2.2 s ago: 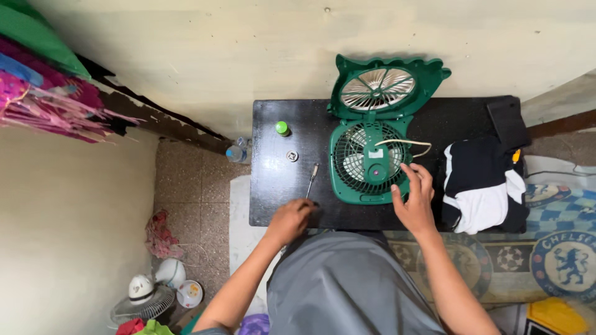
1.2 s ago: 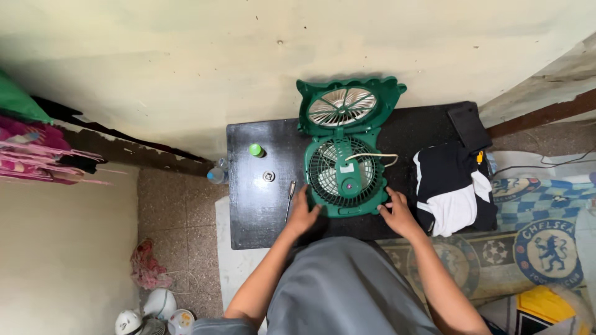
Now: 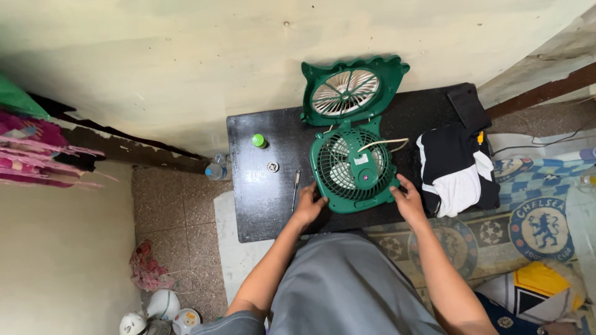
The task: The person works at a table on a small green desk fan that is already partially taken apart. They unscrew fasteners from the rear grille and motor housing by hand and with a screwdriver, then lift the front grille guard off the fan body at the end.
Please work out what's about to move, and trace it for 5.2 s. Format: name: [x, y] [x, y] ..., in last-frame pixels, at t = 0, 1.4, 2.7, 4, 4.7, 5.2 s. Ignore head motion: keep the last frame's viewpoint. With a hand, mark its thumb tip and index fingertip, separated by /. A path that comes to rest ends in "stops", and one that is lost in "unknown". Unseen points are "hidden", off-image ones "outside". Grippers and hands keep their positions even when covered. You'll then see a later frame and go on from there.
screwdriver with clear handle: [296, 184] [367, 178] [359, 161] stops
left hand: [331, 194]/[319, 172] [362, 185]/[364, 164] [356, 183]/[333, 146] stops
right hand: [385, 179]/[394, 163] [367, 192]/[368, 173] [349, 166]/[344, 154] [357, 165]/[357, 147] [348, 166]/[348, 156] [350, 167]/[350, 150]

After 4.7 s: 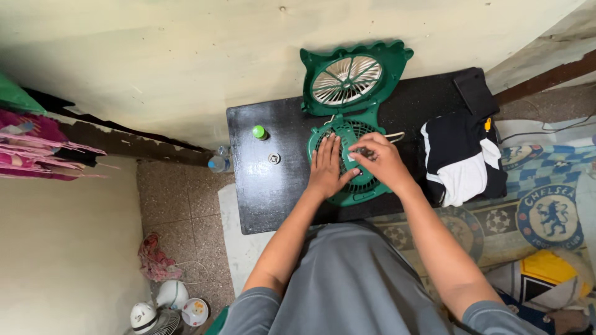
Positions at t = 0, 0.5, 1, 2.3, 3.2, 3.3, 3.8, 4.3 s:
screwdriver with clear handle: [363, 153] [366, 150] [368, 152] [369, 150] [368, 149] [369, 148] [373, 151] [395, 145]
right hand: [351, 157]/[351, 146] [352, 157]/[352, 140] [358, 158]/[358, 142] [362, 153]/[354, 134] [360, 158]/[359, 133] [357, 161]/[359, 130] [362, 159]/[359, 135] [387, 145]/[386, 138]

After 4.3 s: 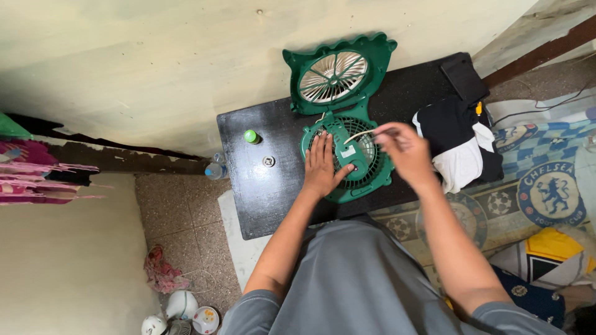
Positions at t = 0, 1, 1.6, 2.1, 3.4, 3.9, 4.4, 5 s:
screwdriver with clear handle: [387, 138] [368, 151] [369, 154] [365, 148] [381, 147] [380, 143] stops
left hand: [355, 166]/[328, 131] [339, 176]/[316, 145] [333, 178]/[311, 149] [337, 176]/[316, 145] [354, 174]/[327, 135] stops
right hand: [380, 138]/[379, 130] [366, 157]/[362, 149] [367, 159]/[358, 148] [368, 150]/[360, 144] [374, 137]/[368, 137] [371, 134]/[369, 137] [372, 139]/[367, 130] [368, 135]/[365, 137]

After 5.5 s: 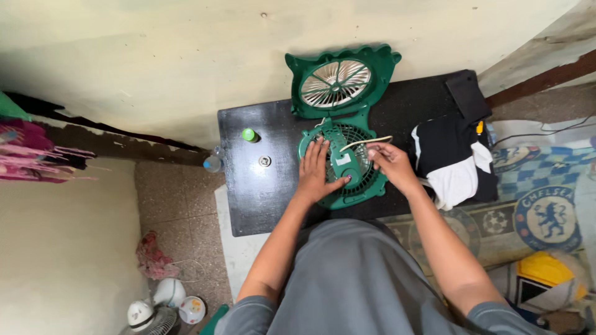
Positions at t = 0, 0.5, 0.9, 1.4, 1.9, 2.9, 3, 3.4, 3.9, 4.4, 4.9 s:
screwdriver with clear handle: [374, 154] [392, 168] [389, 170] [388, 172] [380, 169] [379, 169] [379, 169] [378, 170] [377, 168] [388, 170] [387, 170]
left hand: [350, 182]/[327, 139] [350, 183]/[325, 141] [349, 185]/[324, 142] [347, 186]/[323, 142] [347, 186]/[323, 142] [343, 183]/[320, 142] [341, 183]/[319, 143] [340, 183]/[319, 143] [345, 183]/[321, 140] [346, 195]/[328, 139] [348, 195]/[330, 138]
right hand: [365, 148]/[361, 142] [407, 161]/[402, 159] [405, 166]/[400, 162] [399, 172]/[394, 165] [377, 174]/[373, 166] [376, 174]/[373, 166] [375, 172]/[374, 165] [379, 177]/[375, 160] [373, 171]/[384, 180] [378, 164]/[388, 169] [385, 167]/[382, 154]

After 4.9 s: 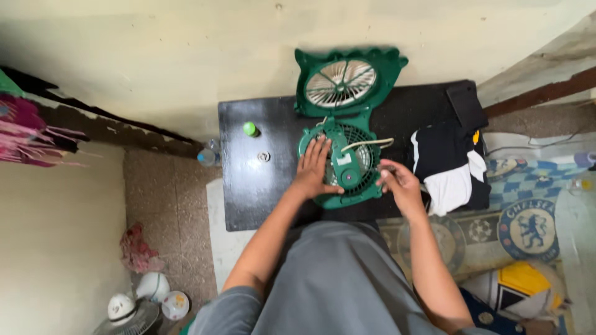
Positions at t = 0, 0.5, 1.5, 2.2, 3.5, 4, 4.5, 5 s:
screwdriver with clear handle: [384, 173] [375, 180] [378, 185] [369, 186] [375, 184] [386, 184] [380, 186] [307, 178]
left hand: [343, 196]/[329, 139] [342, 196]/[328, 139] [340, 196]/[326, 141] [337, 196]/[323, 140] [340, 195]/[325, 140] [341, 196]/[327, 140] [351, 190]/[347, 151] [315, 180]/[308, 173]
right hand: [382, 170]/[380, 158] [372, 183]/[367, 166] [376, 190]/[373, 179] [367, 189]/[365, 171] [380, 176]/[381, 194] [387, 188]/[380, 178] [381, 190]/[378, 179] [360, 174]/[358, 152]

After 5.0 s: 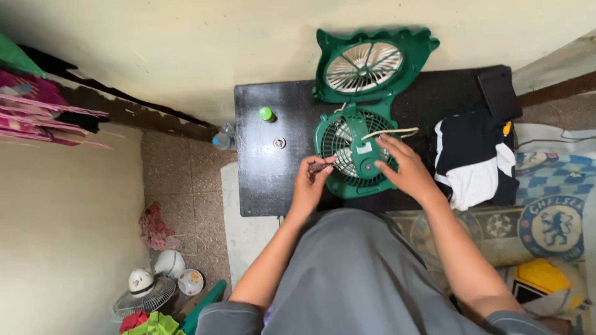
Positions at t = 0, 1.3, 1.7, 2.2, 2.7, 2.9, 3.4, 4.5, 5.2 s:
screwdriver with clear handle: [322, 166] [327, 155] [320, 157] [317, 168] [316, 171] [313, 171] [312, 168] [328, 161] [334, 160]
left hand: [330, 168]/[324, 160] [337, 156]/[327, 149] [321, 157]/[319, 146] [315, 160]/[319, 159] [319, 174]/[308, 159] [315, 170]/[310, 160] [316, 169]/[304, 155] [333, 164]/[332, 156] [332, 169]/[328, 154]
right hand: [378, 163]/[377, 140] [375, 166]/[372, 146] [373, 164]/[369, 144] [367, 166]/[365, 147] [365, 169]/[364, 149] [364, 170]/[363, 150] [361, 169]/[360, 149] [371, 134]/[373, 117] [375, 134]/[376, 117]

